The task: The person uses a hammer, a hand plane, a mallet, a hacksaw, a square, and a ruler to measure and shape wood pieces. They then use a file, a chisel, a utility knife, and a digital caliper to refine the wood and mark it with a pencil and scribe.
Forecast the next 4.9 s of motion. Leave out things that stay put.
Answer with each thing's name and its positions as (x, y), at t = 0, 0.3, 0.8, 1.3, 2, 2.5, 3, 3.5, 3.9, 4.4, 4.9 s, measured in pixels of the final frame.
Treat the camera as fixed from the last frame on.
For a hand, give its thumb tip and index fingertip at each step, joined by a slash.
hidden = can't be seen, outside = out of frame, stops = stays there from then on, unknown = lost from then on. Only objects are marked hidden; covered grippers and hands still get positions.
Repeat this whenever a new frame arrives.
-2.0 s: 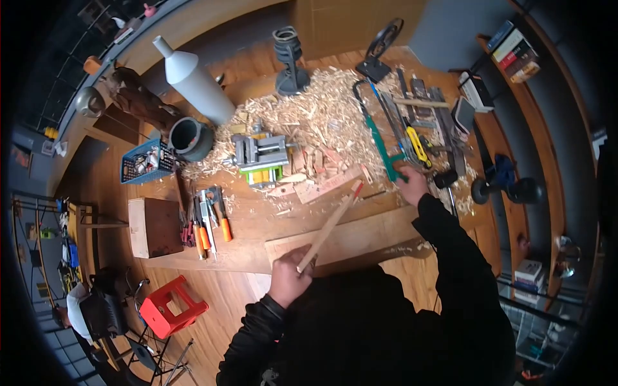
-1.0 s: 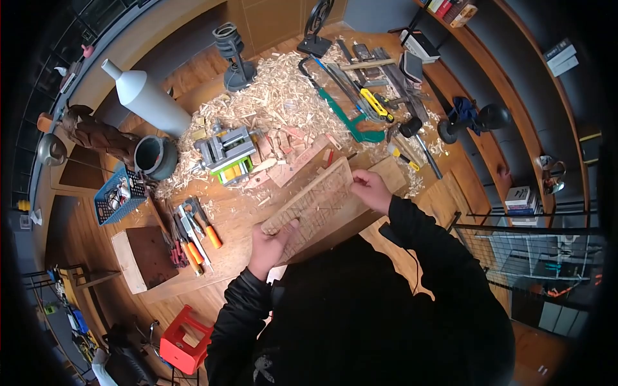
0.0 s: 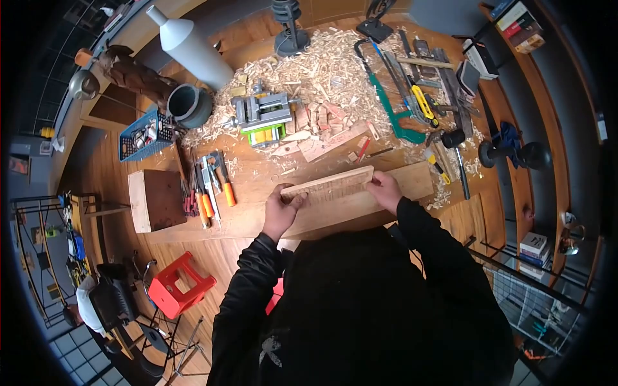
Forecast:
short wooden board with grid markings: (328, 187) (315, 180) (307, 173) (306, 165) stops
wide chisel with orange handle: (226, 184) (226, 184) (226, 184) (226, 184) (226, 184) (229, 182) (290, 188) (327, 207) (343, 206) (338, 210) (342, 219)
claw hammer with wooden handle: (440, 152) (440, 152) (440, 152) (440, 152) (440, 152) (440, 152) (440, 152) (440, 152) (438, 148) (437, 146) (403, 204)
left hand: (303, 195)/(294, 188) (291, 190)/(278, 180) (280, 172)/(271, 172) (272, 168)/(266, 160) (227, 194)/(218, 191) (234, 191)/(229, 191) (283, 206)/(277, 199) (332, 212)/(325, 208) (352, 210)/(344, 206) (347, 210)/(341, 205) (352, 217)/(347, 214)
right hand: (366, 186)/(367, 185) (354, 177)/(354, 175) (340, 167)/(343, 167) (340, 162)/(341, 159) (345, 168)/(349, 160) (340, 175)/(342, 169) (279, 192)/(283, 200) (401, 179)/(401, 180) (442, 163)/(447, 157) (439, 161)/(443, 156) (394, 212)/(396, 209)

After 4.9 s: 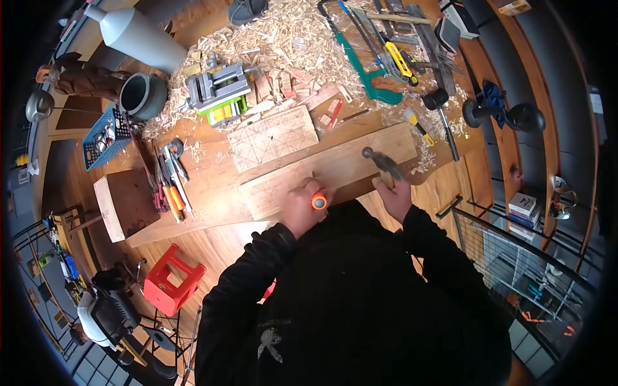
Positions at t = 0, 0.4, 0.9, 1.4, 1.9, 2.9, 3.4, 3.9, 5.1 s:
wide chisel with orange handle: (318, 196) (320, 194) (327, 189) (328, 187) (326, 186) (317, 187) (305, 191) (295, 194) (276, 205)
claw hammer with wooden handle: (385, 172) (383, 199) (374, 218) (377, 214) (377, 209) (370, 202) (355, 203) (346, 205) (328, 220)
left hand: (328, 192)/(322, 190) (341, 196)/(328, 196) (350, 194)/(336, 194) (351, 189)/(336, 190) (347, 185)/(333, 190) (332, 191)/(327, 187) (320, 193)/(316, 188) (309, 196)/(306, 192) (292, 201)/(285, 200)
right hand: (375, 182)/(378, 179) (367, 198)/(375, 202) (359, 220)/(371, 220) (364, 217)/(375, 221) (363, 212)/(375, 217) (354, 207)/(363, 210) (342, 210)/(353, 211) (334, 211)/(347, 212) (322, 227)/(328, 220)

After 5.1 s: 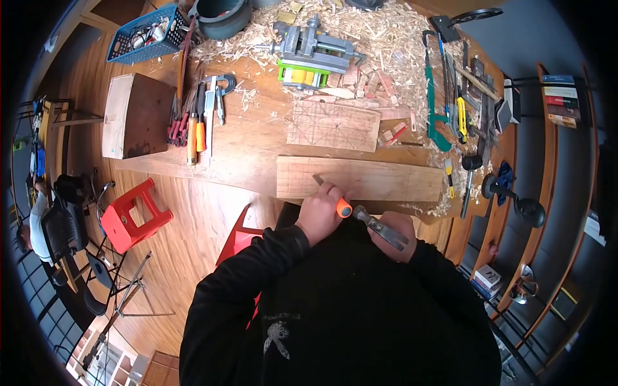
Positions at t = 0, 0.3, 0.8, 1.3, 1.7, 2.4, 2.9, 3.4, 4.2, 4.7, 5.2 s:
wide chisel with orange handle: (332, 196) (329, 194) (325, 195) (322, 195) (322, 199) (323, 206) (323, 212) (321, 215) (308, 214) (307, 213) (309, 206)
claw hammer with wooden handle: (385, 232) (378, 227) (375, 232) (371, 233) (371, 236) (371, 243) (373, 251) (366, 254) (364, 254) (351, 256) (346, 248)
left hand: (349, 199)/(341, 195) (345, 197)/(339, 194) (341, 198)/(335, 193) (336, 200)/(330, 196) (338, 204)/(331, 202) (339, 211)/(332, 207) (339, 216)/(332, 215) (337, 220)/(329, 217) (318, 223)/(315, 214) (315, 225)/(314, 215) (318, 217)/(316, 208)
right hand: (372, 235)/(380, 231) (365, 232)/(373, 228) (361, 236)/(369, 230) (357, 238)/(365, 232) (356, 241)/(365, 236) (359, 248)/(368, 243) (357, 254)/(368, 248) (354, 259)/(366, 252) (352, 259)/(363, 253) (341, 257)/(350, 250) (338, 251)/(348, 245)

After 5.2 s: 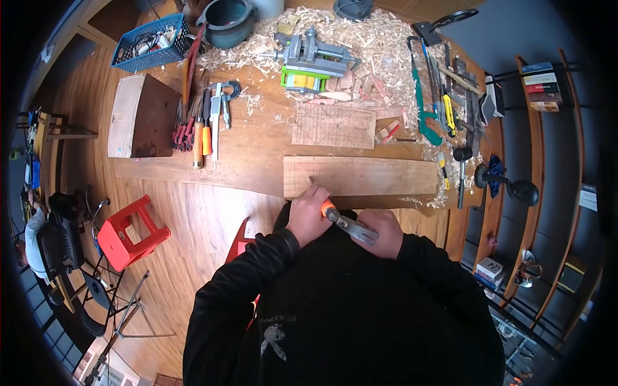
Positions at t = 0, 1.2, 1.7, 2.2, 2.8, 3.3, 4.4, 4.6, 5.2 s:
wide chisel with orange handle: (321, 196) (341, 192) (347, 189) (350, 188) (353, 184) (353, 190) (352, 200) (349, 195) (331, 170)
claw hammer with wooden handle: (361, 231) (394, 212) (402, 214) (402, 214) (405, 213) (407, 217) (408, 225) (409, 219) (403, 204)
left hand: (330, 207)/(328, 197) (349, 202)/(351, 194) (358, 198)/(358, 191) (362, 197)/(361, 190) (365, 193)/(364, 187) (364, 200)/(365, 192) (362, 210)/(364, 202) (360, 207)/(363, 198) (345, 180)/(346, 171)
right hand: (354, 235)/(362, 228) (382, 215)/(392, 216) (390, 220)/(397, 218) (390, 218)/(398, 219) (392, 215)/(399, 218) (394, 219)/(401, 222) (396, 228)/(403, 231) (398, 223)/(405, 227) (397, 210)/(401, 210)

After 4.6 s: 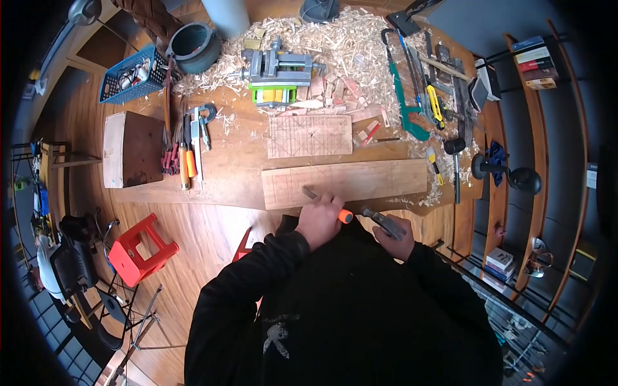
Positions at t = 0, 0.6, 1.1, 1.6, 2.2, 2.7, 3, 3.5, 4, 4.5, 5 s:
wide chisel with orange handle: (326, 204) (310, 179) (309, 170) stops
claw hammer with wooden handle: (387, 225) (385, 208) (379, 203) (372, 200) (365, 199) (363, 203) (364, 205) (363, 207) (362, 208) (361, 208) (354, 203)
left hand: (334, 216)/(336, 208) (322, 189)/(322, 180) (319, 181)/(320, 172) (317, 195)/(311, 171) (307, 208)/(305, 177) (303, 206)/(301, 171) (306, 211)/(303, 174) (305, 212)/(304, 175) unknown
right hand: (375, 230)/(383, 233) (377, 215)/(382, 215) (373, 211)/(377, 209) (366, 208)/(371, 206) (361, 207)/(366, 206) (359, 211)/(365, 210) (359, 212)/(366, 212) (358, 214)/(366, 216) (356, 215)/(365, 217) (355, 214)/(363, 216) (350, 211)/(357, 211)

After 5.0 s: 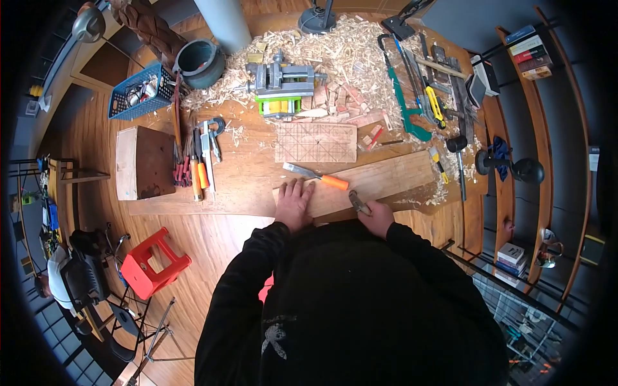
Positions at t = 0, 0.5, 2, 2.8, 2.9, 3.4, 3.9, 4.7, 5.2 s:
wide chisel with orange handle: (318, 177) (318, 177) (313, 178) (348, 186) (352, 187) (360, 188) (385, 177) (434, 135) (444, 129)
claw hammer with wooden handle: (363, 206) (347, 200) (414, 180) (445, 109) (444, 108) (436, 99) (445, 101) stops
left hand: (310, 217)/(312, 182) (309, 216)/(311, 182) (327, 179)/(324, 173) (361, 188)/(362, 179) (365, 187)/(366, 180) (375, 188)/(376, 180) (399, 177)/(403, 169) (395, 184)/(396, 167) (364, 194)/(360, 180)
right hand: (359, 214)/(366, 213) (347, 207)/(351, 200) (415, 192)/(419, 189) (442, 115)/(443, 116) (440, 113)/(443, 115) (433, 103)/(436, 104) (434, 138)/(434, 135) (431, 122)/(434, 126) (442, 118)/(442, 122)

